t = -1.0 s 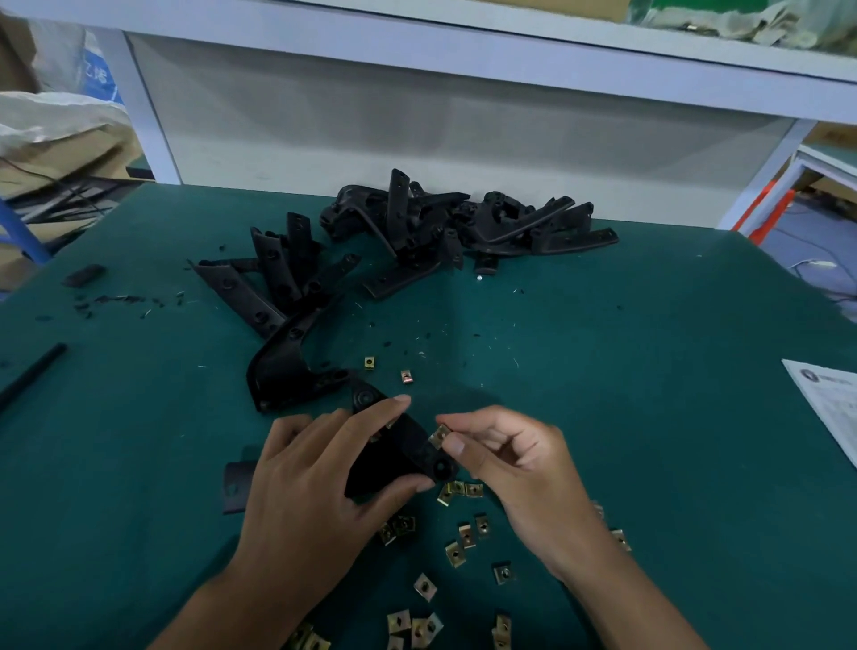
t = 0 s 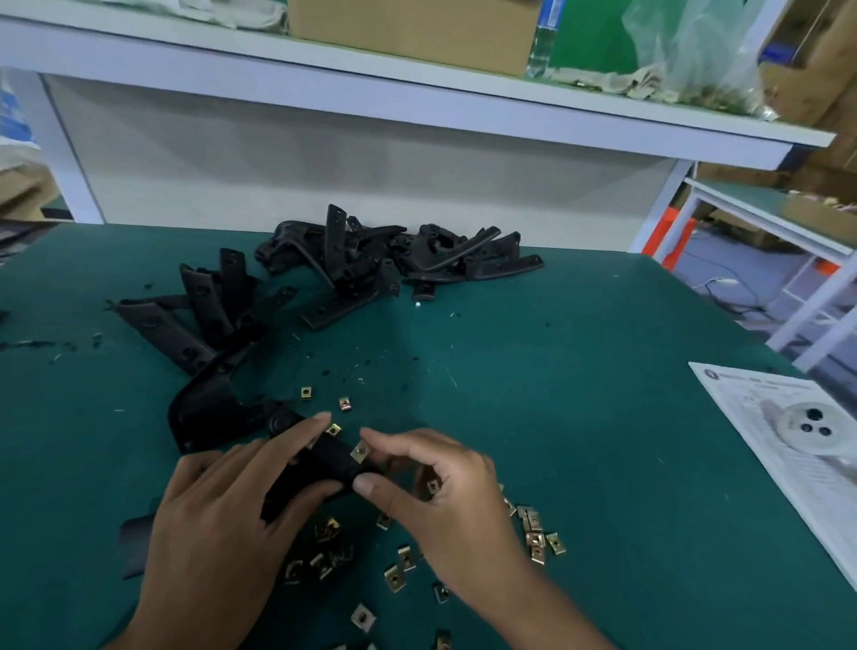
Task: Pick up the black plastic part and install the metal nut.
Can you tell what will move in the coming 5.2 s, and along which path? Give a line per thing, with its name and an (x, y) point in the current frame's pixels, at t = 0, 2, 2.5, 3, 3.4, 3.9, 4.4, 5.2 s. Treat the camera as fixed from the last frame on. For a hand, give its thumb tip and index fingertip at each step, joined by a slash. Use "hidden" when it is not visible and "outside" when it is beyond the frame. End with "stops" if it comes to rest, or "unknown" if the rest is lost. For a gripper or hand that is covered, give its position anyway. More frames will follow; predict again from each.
black plastic part: (295, 476) outside hidden hidden hidden hidden hidden hidden
black plastic part: (201, 399) (201, 399) (201, 399) (211, 418) (229, 404) (245, 510) (304, 541) (334, 550)
brass clip nut: hidden hidden hidden hidden hidden (382, 460) (378, 455) (372, 446)
right hand: (360, 481)/(362, 432) outside unknown

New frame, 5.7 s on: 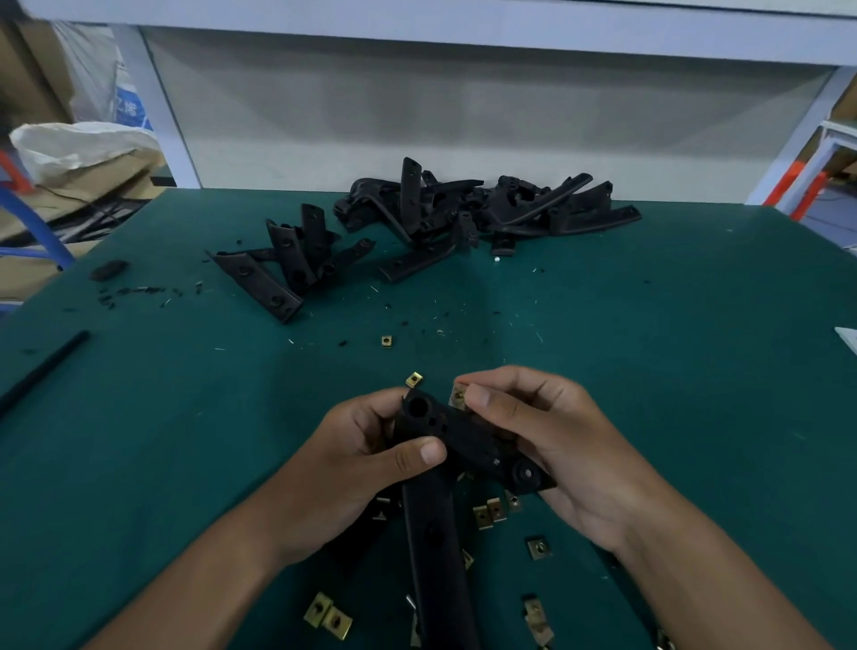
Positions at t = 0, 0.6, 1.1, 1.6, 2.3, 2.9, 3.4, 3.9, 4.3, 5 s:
black plastic part: (430, 507) (423, 511) (421, 511) (408, 502) (387, 476) (389, 501) (387, 507) (379, 495) (373, 490) (431, 464)
brass clip nut: (459, 395) (456, 403) (455, 403) (433, 401) (357, 352) (405, 396) (405, 394) (398, 384) (393, 378) (397, 361)
brass clip nut: hidden hidden hidden hidden (443, 452) (466, 417) (460, 410) (454, 404) (441, 411) (449, 369)
left hand: (449, 436)/(459, 425) (447, 449)/(425, 427) (455, 448)/(456, 380) (442, 429)/(438, 384) (383, 386)/(397, 341) (447, 465)/(425, 407) (451, 463)/(424, 409) (441, 445)/(420, 402) (433, 435)/(413, 397) (405, 381)/(401, 352)
right hand: (469, 391)/(448, 387) (463, 399)/(443, 404) (468, 400)/(449, 410) (477, 382)/(435, 398) (433, 464)/(434, 449) (474, 401)/(472, 408) (467, 410)/(469, 415) (468, 394)/(452, 398) (471, 388)/(442, 397) (469, 384)/(466, 355)

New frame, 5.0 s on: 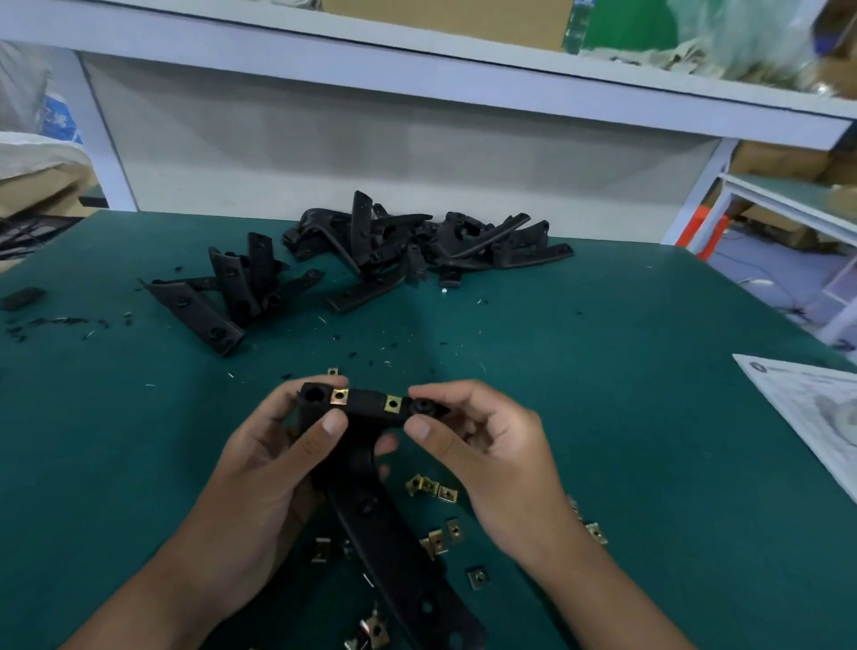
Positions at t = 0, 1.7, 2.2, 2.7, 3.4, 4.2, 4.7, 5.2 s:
black plastic part: (195, 315) (174, 289) (157, 292) (341, 363) (339, 423) (383, 535) (373, 593) (366, 623)
brass clip nut: hidden hidden hidden hidden hidden (451, 391) (416, 430) (410, 471)
left hand: (347, 418)/(346, 386) (287, 340)/(257, 308) (155, 322)/(157, 310) (268, 389)/(274, 398) (355, 412)/(380, 447) (403, 473)/(404, 505) (415, 493)/(373, 562) (430, 524)/(402, 559)
right hand: (410, 418)/(409, 390) (611, 599)/(605, 531) (544, 559)/(545, 554) (434, 387)/(434, 343) (407, 423)/(412, 395) (459, 378)/(446, 401) (420, 422)/(405, 421) (405, 460)/(400, 463)

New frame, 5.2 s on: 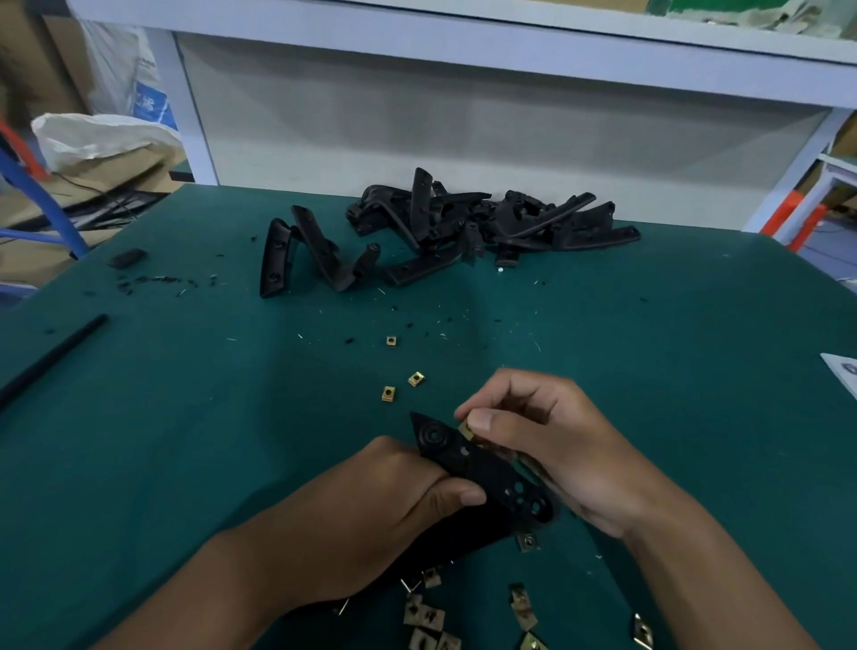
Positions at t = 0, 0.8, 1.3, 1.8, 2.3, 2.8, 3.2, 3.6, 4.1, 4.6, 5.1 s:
black plastic part: (435, 543) (435, 542) (434, 542) (429, 473) (413, 478) (382, 417) (386, 452) (402, 478) (415, 494) (414, 515) (411, 504)
brass clip nut: (467, 429) (462, 429) (470, 442) (427, 368) (435, 368) (350, 329) (380, 350) (410, 375) (425, 393) (437, 416) (430, 406)
brass clip nut: hidden hidden hidden hidden hidden hidden (483, 406) (499, 363) (498, 374) (491, 409) (491, 397)
left hand: (486, 477)/(455, 509) (483, 466)/(450, 503) (487, 473)/(462, 522) (440, 408)/(448, 434) (442, 403)/(442, 356) (357, 342)/(362, 333) (388, 364)/(401, 350) (434, 411)/(451, 368) (452, 424)/(461, 395) (467, 453)/(459, 421) (458, 437)/(451, 403)
right hand: (464, 417)/(458, 421) (462, 415)/(457, 422) (460, 426)/(459, 430) (460, 423)/(443, 371) (465, 408)/(449, 362) (468, 446)/(465, 423) (486, 406)/(478, 402) (504, 379)/(490, 351) (509, 377)/(492, 349) (491, 400)/(480, 388) (497, 395)/(485, 382)

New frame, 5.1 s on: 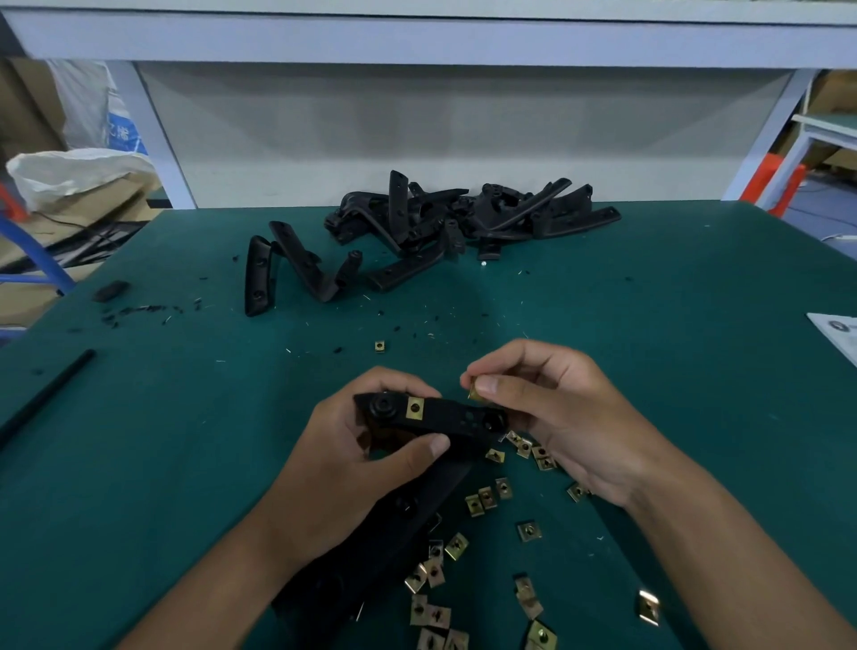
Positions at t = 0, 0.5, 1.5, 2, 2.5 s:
black plastic part: (404, 507) (401, 492) (405, 483) (555, 467) hidden
brass clip nut: (415, 407) (403, 396) (399, 388) (583, 336) hidden
brass clip nut: (474, 393) (458, 386) (452, 388) (653, 351) hidden
left hand: (445, 435)/(437, 402) (434, 421)/(426, 386) (429, 413)/(417, 381) (408, 404)/(416, 391) unknown
right hand: (480, 389)/(467, 378) (459, 421)/(442, 374) (441, 411)/(442, 377) (645, 382)/(630, 335) unknown

